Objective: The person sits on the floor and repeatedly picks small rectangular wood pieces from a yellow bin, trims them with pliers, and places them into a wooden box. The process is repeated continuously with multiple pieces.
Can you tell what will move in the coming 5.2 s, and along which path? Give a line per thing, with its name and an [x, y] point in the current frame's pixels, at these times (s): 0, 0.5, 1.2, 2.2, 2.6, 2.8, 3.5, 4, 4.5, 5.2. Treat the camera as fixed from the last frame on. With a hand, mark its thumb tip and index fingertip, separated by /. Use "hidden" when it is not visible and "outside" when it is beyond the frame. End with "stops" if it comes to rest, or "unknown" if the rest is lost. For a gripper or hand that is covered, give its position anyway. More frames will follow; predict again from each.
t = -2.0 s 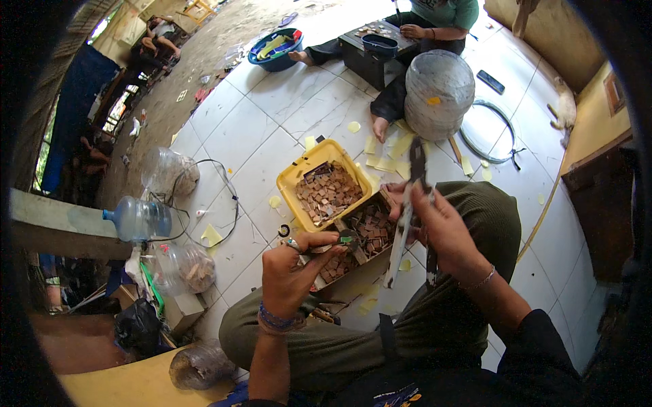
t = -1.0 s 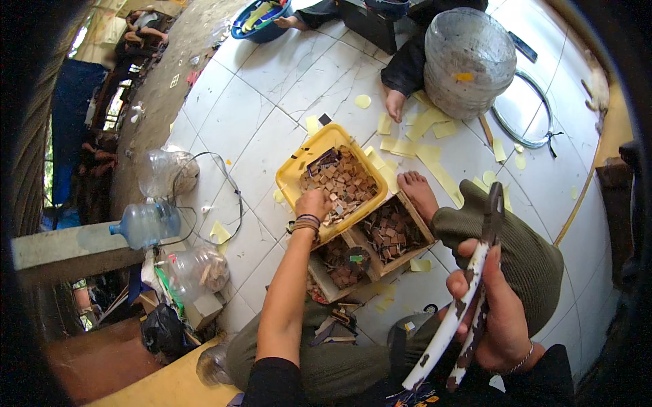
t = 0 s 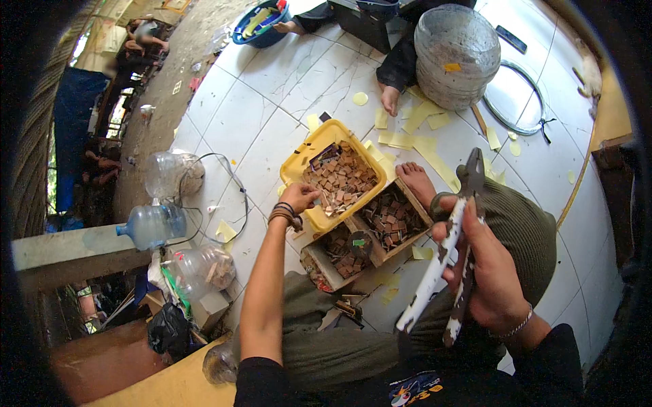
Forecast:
pliers with chipped white handles: [458, 234] [470, 198] [402, 242] [407, 248] [409, 243] [407, 245] [409, 269] [412, 251] [408, 250] [408, 248]
small rectangular wood piece: [318, 194] [296, 218] [343, 272] [343, 275] [342, 276] [345, 270] [342, 288] [338, 287] [337, 287] [328, 274]
left hand: [320, 193]/[316, 196] [288, 225]/[292, 208] [348, 294]/[337, 263] [352, 296]/[344, 261] [353, 292]/[341, 255] [351, 288]/[342, 258] [348, 303]/[345, 277] [344, 300]/[341, 277] [346, 299]/[341, 276] [353, 275]/[349, 265]
right hand: [468, 199]/[440, 201] [458, 212]/[453, 174] [421, 254]/[384, 226] [416, 251]/[387, 229] [422, 254]/[388, 226] [411, 251]/[395, 231] [400, 290]/[396, 263] [408, 267]/[403, 243] [407, 268]/[403, 243] [407, 257]/[404, 237]

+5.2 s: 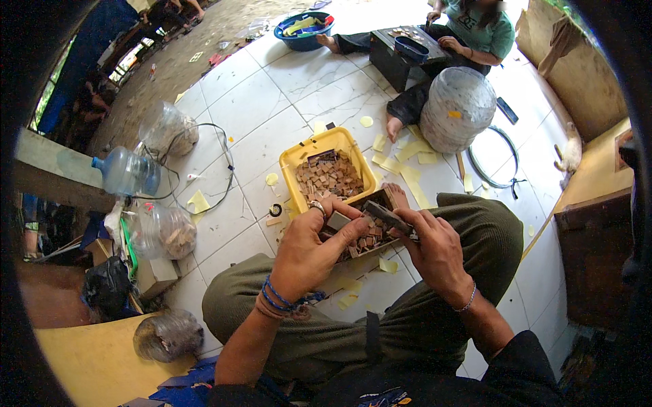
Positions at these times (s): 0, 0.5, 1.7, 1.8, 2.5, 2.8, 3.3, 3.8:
pliers with chipped white handles: [401, 225] [400, 248] [460, 216] [458, 214] [461, 206] [444, 214] [405, 215] [404, 221]
small rectangular wood piece: hidden hidden hidden hidden hidden [303, 159] [349, 168] [371, 211]
left hand: [364, 223]/[359, 219] [354, 235]/[349, 227] [310, 195]/[297, 188] [304, 198]/[297, 193] [309, 194]/[301, 177] [308, 174]/[301, 160] [351, 181]/[352, 156] [373, 229]/[370, 194]
right hand: [399, 234]/[401, 214] [388, 258]/[385, 249] [470, 196]/[439, 202] [466, 200]/[437, 205] [468, 195]/[441, 200] [442, 198]/[427, 194] [396, 234]/[399, 200] [406, 234]/[398, 194]

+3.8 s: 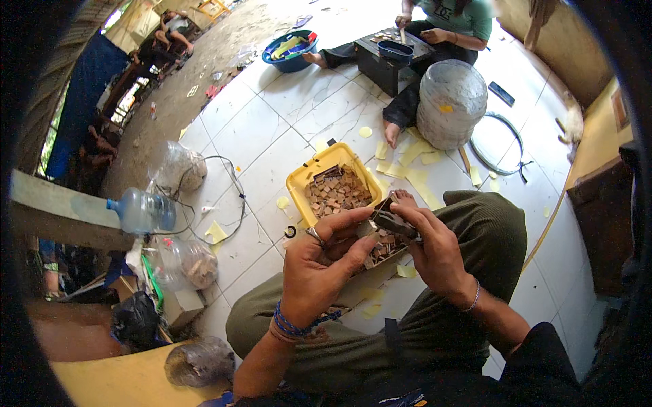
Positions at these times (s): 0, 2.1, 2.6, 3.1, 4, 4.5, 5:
pliers with chipped white handles: [405, 229] [409, 236] [410, 233] [412, 229] [408, 232] [428, 216] [461, 213]
small rectangular wood piece: [367, 226] [356, 252] [353, 253] [350, 239] [351, 233] [344, 245] hidden
left hand: [371, 244]/[365, 210] [351, 266]/[363, 239] [350, 262]/[363, 239] [361, 251]/[357, 212] [372, 234]/[369, 227] [356, 249]/[357, 229] [357, 224]/[350, 211]
right hand: [410, 241]/[394, 204] [404, 250]/[402, 226] [404, 249]/[402, 224] [407, 240]/[408, 219] [402, 252]/[404, 232] [421, 219]/[410, 211] [471, 182]/[440, 190]

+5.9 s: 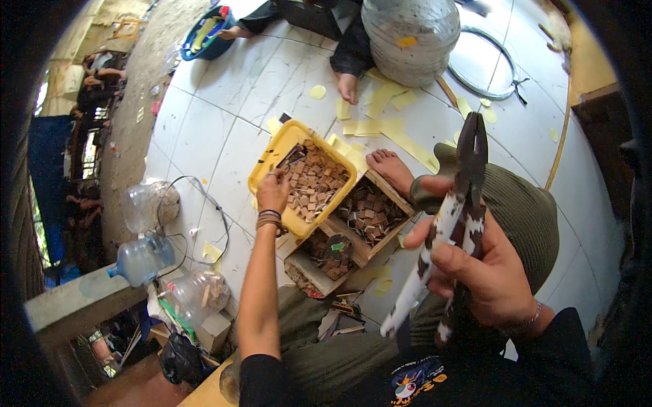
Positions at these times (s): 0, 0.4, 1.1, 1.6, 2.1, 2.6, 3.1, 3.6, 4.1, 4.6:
pliers with chipped white handles: [456, 222] [391, 257] [369, 259] [371, 261] [373, 257] [375, 256] [382, 275] [398, 299] [387, 275] [389, 253]
small rectangular wood piece: [280, 172] [240, 215] [311, 285] [314, 290] [314, 291] [312, 289] [321, 301] [330, 326] [314, 321] [309, 313]
left hand: [285, 177]/[282, 172] [231, 226]/[234, 204] [317, 300]/[305, 274] [323, 304]/[306, 280] [324, 305]/[307, 281] [323, 304]/[306, 275] [325, 318]/[316, 287] [335, 343]/[330, 316] [310, 340]/[311, 294] [316, 321]/[309, 293]
right hand: [439, 241]/[429, 187] [389, 274]/[375, 235] [394, 268]/[359, 245] [396, 270]/[356, 248] [399, 267]/[360, 249] [388, 268]/[369, 246] [383, 299]/[381, 277] [390, 325]/[393, 299] [384, 291]/[372, 272] [390, 267]/[377, 244]

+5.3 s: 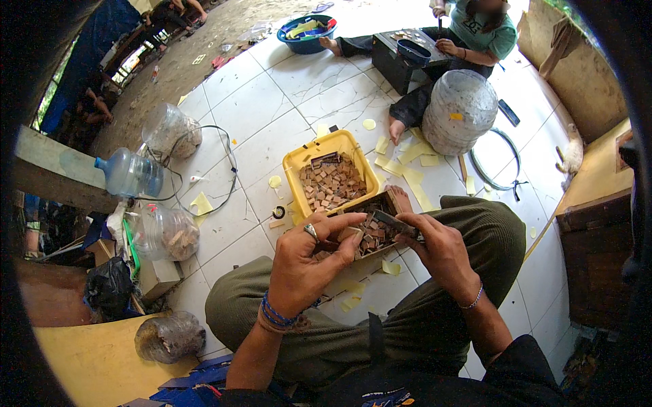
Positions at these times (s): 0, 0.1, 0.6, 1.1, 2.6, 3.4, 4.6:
pliers with chipped white handles: [407, 230] [408, 229] [407, 229] [402, 232] [445, 217] [444, 217] [401, 224]
small rectangular wood piece: hidden hidden hidden hidden hidden [313, 184] [354, 220]
left hand: [355, 242]/[358, 218] [355, 243]/[359, 217] [356, 244]/[361, 219] [362, 238]/[361, 225] [316, 208]/[311, 200] [318, 187]/[314, 186] [359, 228]/[353, 201]
right hand: [402, 241]/[402, 218] [402, 241]/[402, 218] [402, 241]/[403, 219] [400, 241]/[405, 221] [443, 206]/[430, 197] [441, 204]/[429, 194] [409, 238]/[397, 200]

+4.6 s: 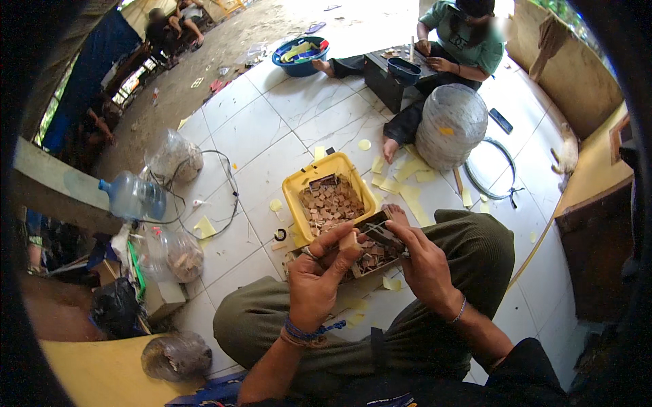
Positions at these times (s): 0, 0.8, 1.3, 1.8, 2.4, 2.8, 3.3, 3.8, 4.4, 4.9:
pliers with chipped white handles: [395, 242] [399, 246] [403, 260] [395, 258] [400, 243] [399, 243] [401, 245] [399, 266] [425, 237] [445, 243]
small rectangular wood piece: [348, 242] [357, 244] [358, 251] [348, 247] [349, 249] [349, 249] [347, 250] [340, 251] [336, 251] hidden
left hand: [353, 249]/[348, 224] [363, 254]/[357, 229] [361, 259]/[361, 236] [352, 254]/[354, 232] [357, 254]/[352, 234] [358, 255]/[353, 235] [359, 252]/[352, 234] [355, 252]/[350, 241] [345, 252]/[342, 238] [352, 241]/[344, 230]
right hand: [404, 255]/[389, 221] [406, 255]/[394, 224] [393, 279]/[390, 254] [390, 272]/[387, 249] [398, 256]/[394, 232] [397, 254]/[395, 232] [403, 258]/[400, 237] [390, 280]/[387, 268] [418, 228]/[405, 227] [457, 211]/[432, 218]

